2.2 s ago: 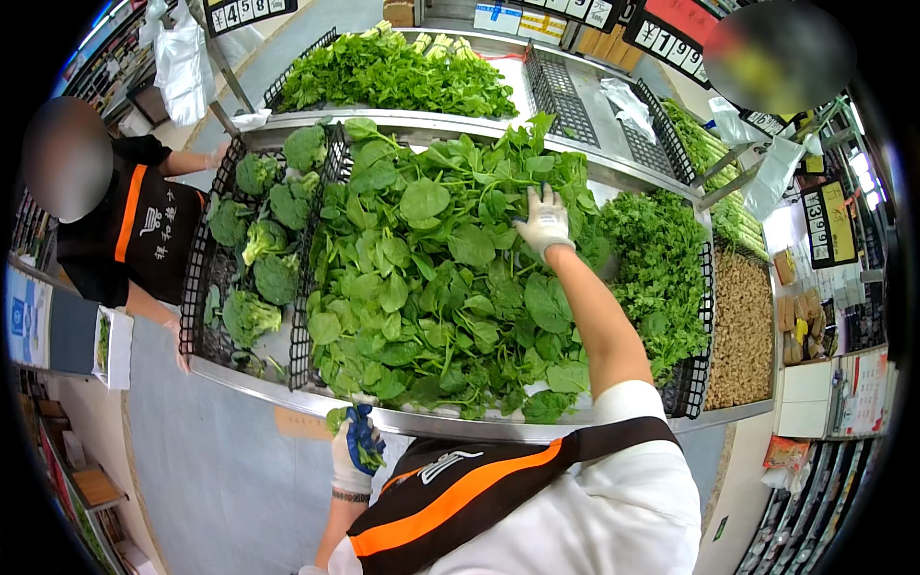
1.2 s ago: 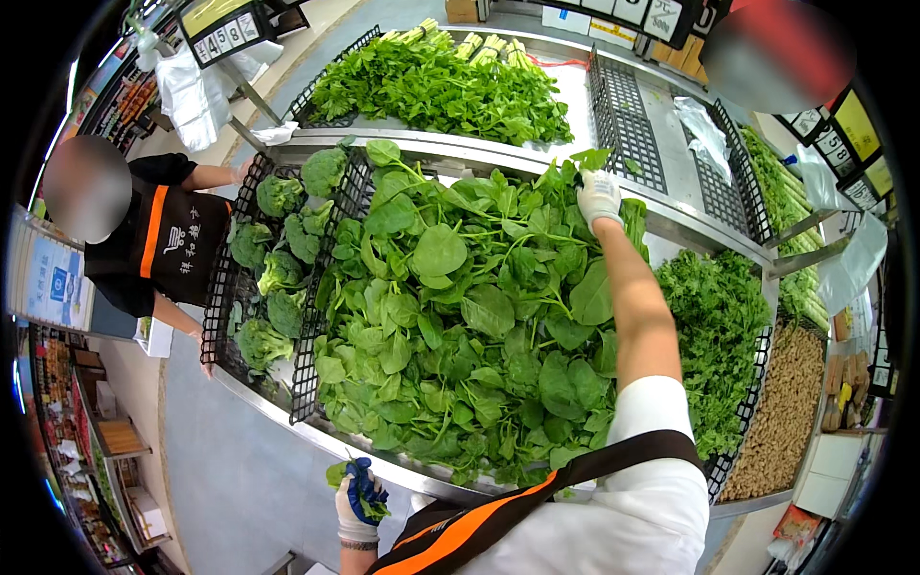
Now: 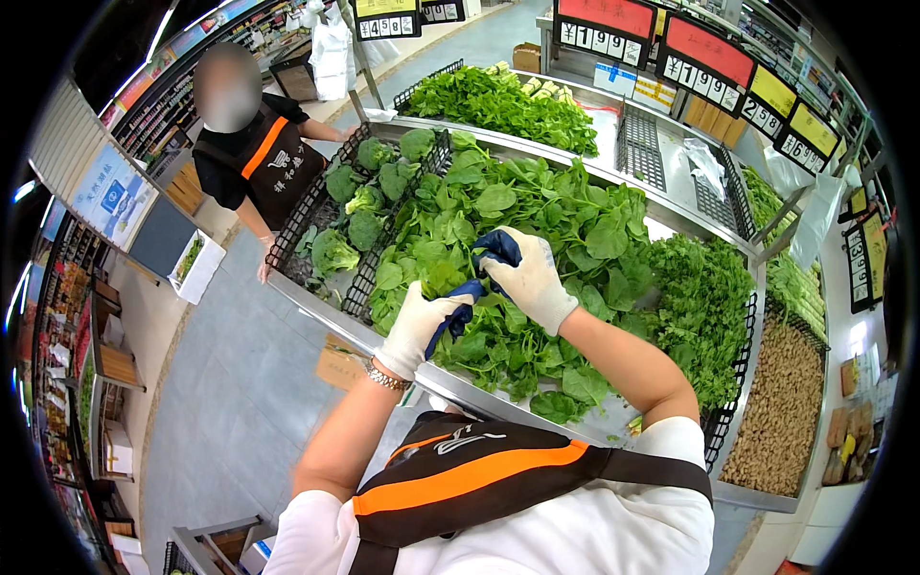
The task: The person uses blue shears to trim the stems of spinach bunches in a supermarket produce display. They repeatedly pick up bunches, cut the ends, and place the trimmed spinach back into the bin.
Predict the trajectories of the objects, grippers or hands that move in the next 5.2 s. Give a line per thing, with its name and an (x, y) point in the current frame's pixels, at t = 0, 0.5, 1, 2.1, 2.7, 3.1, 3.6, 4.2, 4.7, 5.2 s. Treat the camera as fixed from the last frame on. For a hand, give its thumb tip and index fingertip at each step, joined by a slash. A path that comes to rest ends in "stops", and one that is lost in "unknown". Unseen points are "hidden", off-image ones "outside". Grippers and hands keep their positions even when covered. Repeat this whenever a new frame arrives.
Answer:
small handful of spinach leaves: (451, 310) (438, 322) (443, 322) (434, 340) (406, 365) (405, 379) (421, 377) (422, 372) (410, 375) (409, 362)
single spinach leaf: (482, 262) (500, 259) (467, 303) hidden hidden hidden hidden hidden hidden hidden
left hand: (472, 292)/(466, 282) (444, 318)/(448, 316) (457, 334)/(460, 313) (442, 340)/(444, 335) (411, 353)/(419, 345) (411, 372)/(421, 360) (431, 366)/(440, 353) (431, 355)/(442, 357) (412, 361)/(427, 361) (409, 350)/(425, 340)
right hand: (484, 264)/(487, 252) (540, 285)/(532, 243) (498, 308)/(484, 292) (588, 228)/(600, 208) (518, 326)/(522, 295) (564, 313)/(574, 287) (554, 302)/(559, 289) (509, 365)/(516, 319) (574, 325)/(572, 304) (607, 339)/(621, 301)

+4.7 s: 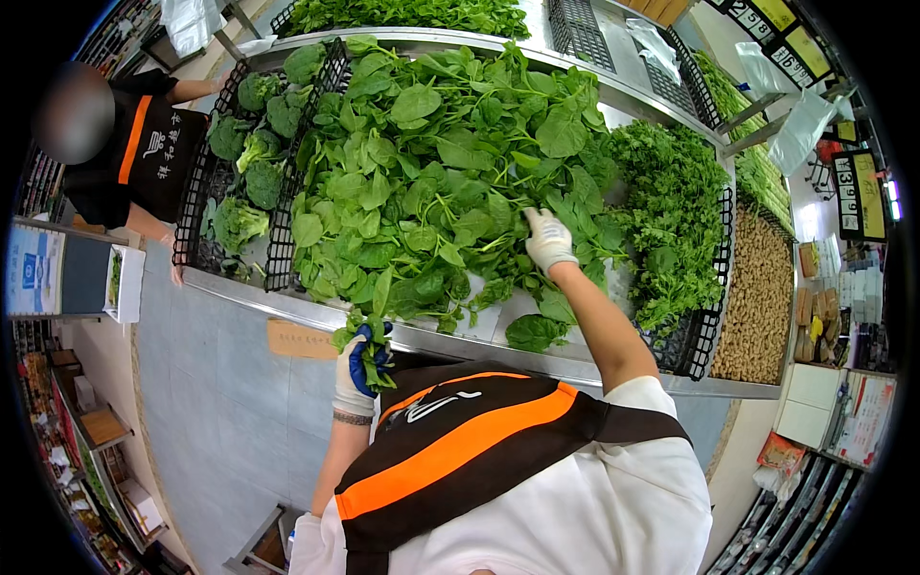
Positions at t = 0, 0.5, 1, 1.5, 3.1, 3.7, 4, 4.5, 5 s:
small handful of spinach leaves: (365, 349) (360, 342) (362, 358) (361, 357) (362, 360) (367, 355) (395, 350) (442, 325) (426, 356)
large loose bunch of spinach: (540, 230) (547, 228) (537, 270) (537, 270) hidden hidden hidden hidden hidden
left hand: (362, 332)/(378, 325) (356, 329)/(369, 307) (357, 341)/(375, 332) (354, 338)/(373, 323) (358, 336)/(375, 328) (360, 340)/(372, 328) (387, 323)/(404, 312) (428, 296)/(449, 289) (424, 325)/(429, 311)
right hand: (534, 235)/(527, 211) (584, 257)/(595, 209) (592, 277)/(598, 263) (558, 202)/(567, 178) (629, 256)/(637, 245) (615, 238)/(619, 220) (633, 249)/(648, 221) (502, 298)/(486, 267) (444, 332)/(433, 310)

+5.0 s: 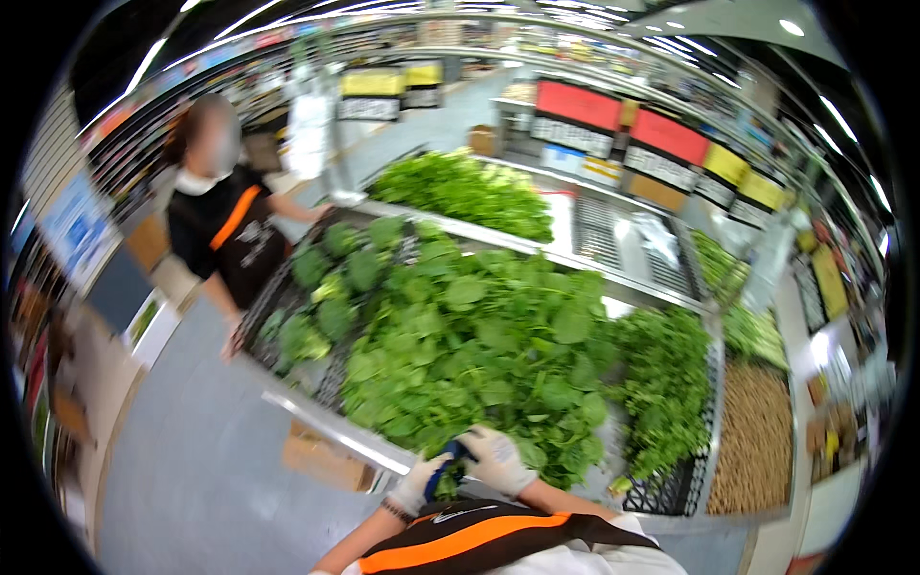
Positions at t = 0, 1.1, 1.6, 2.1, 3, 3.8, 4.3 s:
small handful of spinach leaves: (447, 477) (361, 475) (365, 473) (367, 462) (373, 465) (358, 458) (352, 425)
long-stemmed spinach sprig: hidden hidden hidden hidden hidden (421, 376) (450, 345)
left hand: (452, 452)/(457, 445) (363, 469)/(368, 468) (367, 465)/(373, 465) (367, 456)/(372, 455) (372, 459)/(383, 455) (357, 453)/(367, 451) (355, 418)/(369, 412)
right hand: (468, 457)/(463, 439) (436, 443)/(420, 407) (531, 434)/(532, 416) (447, 404)/(460, 371) (513, 375)/(519, 358) (440, 381)/(440, 379) (484, 351)/(476, 354)

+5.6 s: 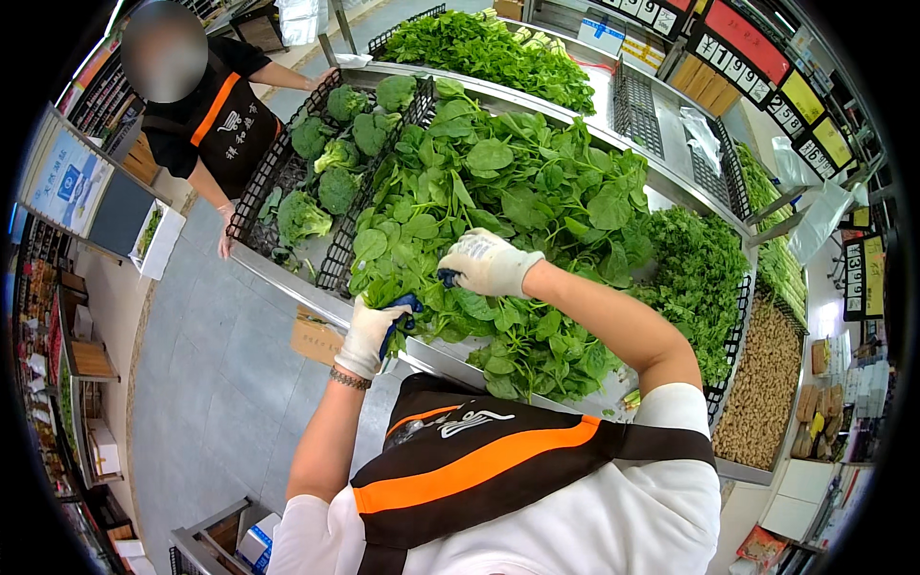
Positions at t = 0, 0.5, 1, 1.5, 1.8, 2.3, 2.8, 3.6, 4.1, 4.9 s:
small handful of spinach leaves: (388, 309) (413, 320) (405, 344) (388, 360) (372, 352) (371, 342) (365, 347) (444, 280) (335, 259) (316, 265)
spinach stalk with broad leaf: hidden hidden hidden hidden hidden (508, 229) (505, 231) (480, 198) (348, 208) (333, 227)
left hand: (408, 307)/(408, 287) (427, 322)/(428, 306) (421, 339)/(422, 326) (396, 351)/(396, 341) (376, 346)/(384, 338) (369, 325)/(384, 322) (356, 328)/(371, 334) (468, 282)/(463, 266) (344, 263)/(332, 254) (323, 265)/(309, 245)
right hand: (458, 281)/(449, 274) (458, 296)/(455, 283) (535, 232)/(535, 224) (439, 219)/(433, 195) (447, 207)/(436, 180) (536, 279)/(520, 240) (521, 239)/(518, 222) (503, 231)/(488, 223) (497, 272)/(494, 243) (356, 274)/(333, 232)

